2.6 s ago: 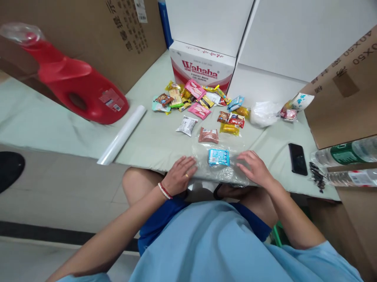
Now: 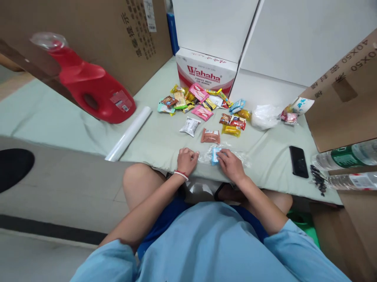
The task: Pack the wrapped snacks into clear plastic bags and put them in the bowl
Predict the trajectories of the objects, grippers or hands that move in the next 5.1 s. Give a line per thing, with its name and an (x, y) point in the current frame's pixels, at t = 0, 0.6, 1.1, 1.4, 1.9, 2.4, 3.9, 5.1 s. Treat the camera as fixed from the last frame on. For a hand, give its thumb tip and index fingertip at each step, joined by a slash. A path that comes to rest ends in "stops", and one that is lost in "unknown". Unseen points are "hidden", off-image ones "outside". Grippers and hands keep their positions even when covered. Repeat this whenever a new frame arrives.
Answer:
left hand: (197, 152)/(195, 160) (205, 151)/(202, 150) (212, 156)/(210, 148) (205, 146)/(200, 147) (191, 138)/(191, 141) (219, 159)/(223, 156) unknown
right hand: (219, 159)/(214, 155) (220, 157)/(216, 154) (219, 158)/(215, 154) (219, 157)/(215, 152) (219, 158)/(214, 153) (222, 155)/(216, 142) (223, 165)/(212, 163) (229, 152)/(228, 153)

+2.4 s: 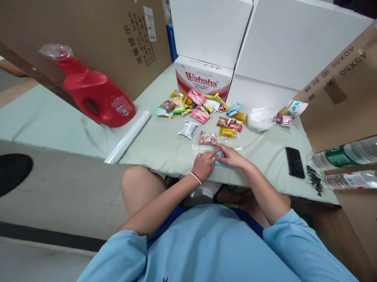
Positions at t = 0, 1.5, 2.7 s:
right hand: (219, 156)/(214, 144) (221, 166)/(210, 164) (226, 154)/(225, 154)

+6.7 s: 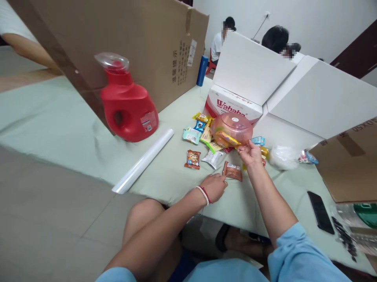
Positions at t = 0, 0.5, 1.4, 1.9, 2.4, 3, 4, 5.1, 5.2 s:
pink plastic bowl: (232, 130) (339, 142) (308, 160) (314, 163) stops
bunch of assorted wrapped snacks: (213, 132) (226, 136) stops
left hand: (223, 190)/(223, 189) (225, 188)/(225, 189) (227, 187)/(227, 188) (227, 183)/(228, 182) (230, 183)/(229, 186) (242, 180)/(235, 182) (247, 184)/(240, 179) (244, 196)/(240, 185) (241, 196)/(240, 186)
right hand: (246, 137)/(249, 141) (340, 166)/(341, 166) (305, 170)/(304, 167) (311, 155)/(307, 153) unknown

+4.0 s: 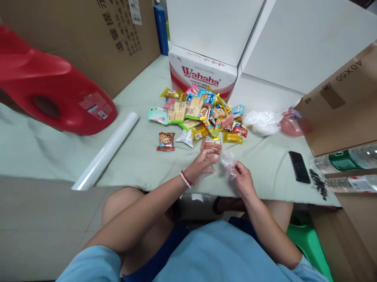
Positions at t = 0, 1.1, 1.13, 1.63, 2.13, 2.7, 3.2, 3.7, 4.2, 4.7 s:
clear plastic wrap sheet: (227, 163) (224, 164) (224, 165) (218, 164) (220, 167) (219, 169) (221, 169) (229, 164) (226, 168) (229, 179)
left hand: (219, 156)/(216, 153) (217, 168)/(214, 158) (215, 169)/(214, 160) (208, 154)/(203, 153) (211, 148)/(209, 162) (208, 149)/(204, 156) (204, 149)/(203, 152) unknown
right hand: (229, 166)/(228, 167) (233, 160)/(235, 162) (236, 159)/(237, 162) (239, 163)/(241, 166) (263, 157)/(258, 155) (248, 169)/(248, 169) (247, 165)/(247, 168) (257, 160)/(256, 158) (213, 183)/(210, 181) (206, 198)/(196, 188)

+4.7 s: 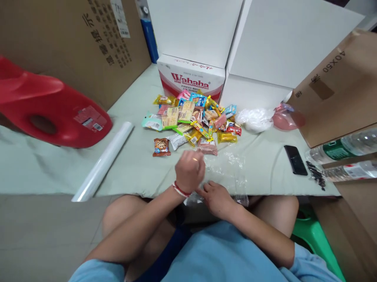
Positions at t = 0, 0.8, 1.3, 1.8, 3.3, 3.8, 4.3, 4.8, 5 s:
clear plastic wrap sheet: (224, 177) (217, 184) stops
pink snack packet: (220, 121) (221, 123) (223, 170) (216, 170) (216, 170) (216, 170) (215, 172) (213, 173) (212, 172)
pink snack packet: hidden hidden hidden hidden (211, 154) (215, 168) stops
left hand: (199, 157)/(200, 155) (212, 172)/(209, 160) (208, 172)/(207, 159) (205, 172)/(203, 159) (202, 173)/(200, 158) (203, 172)/(201, 158) (198, 170)/(196, 156) stops
right hand: (205, 198)/(194, 189) (226, 120)/(224, 120) (226, 165)/(222, 167) (217, 156)/(214, 158) (216, 152)/(210, 151) (214, 174)/(214, 164) (220, 178)/(214, 165) (217, 179)/(210, 162) (218, 174)/(211, 163)

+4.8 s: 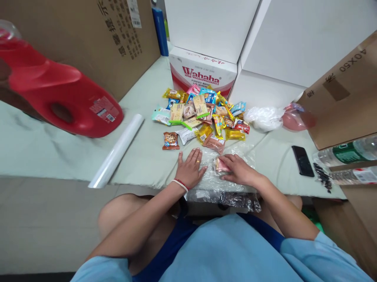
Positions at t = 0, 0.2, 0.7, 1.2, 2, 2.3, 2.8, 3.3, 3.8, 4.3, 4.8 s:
clear plastic wrap sheet: (223, 182) (223, 182) (223, 182) (223, 182) (228, 161) (229, 160) (230, 162) (231, 164) (232, 167) (229, 166) (239, 167)
pink snack packet: (221, 168) (220, 168) (224, 167) (235, 171) hidden hidden hidden hidden hidden hidden hidden
pink snack packet: (222, 164) (222, 164) (223, 163) (228, 165) (229, 166) (229, 166) (233, 166) (234, 166) (226, 164) (225, 166) (231, 162)
left hand: (206, 166)/(203, 151) (206, 166)/(203, 152) (205, 165)/(203, 151) (202, 181)/(213, 174) (197, 155)/(195, 152) (202, 160)/(206, 156) (230, 170)/(233, 166) (231, 171)/(234, 166) (207, 168)/(213, 162) (206, 156)/(207, 157) (221, 162)/(226, 160)
right hand: (224, 174)/(218, 158) (225, 170)/(218, 159) (228, 171)/(224, 160) (232, 187)/(232, 163) (250, 164)/(248, 163) (251, 152)/(246, 145) (226, 135)/(222, 136) (226, 140)/(224, 142) (225, 172)/(218, 168) (226, 170)/(217, 165) (225, 182)/(217, 175)

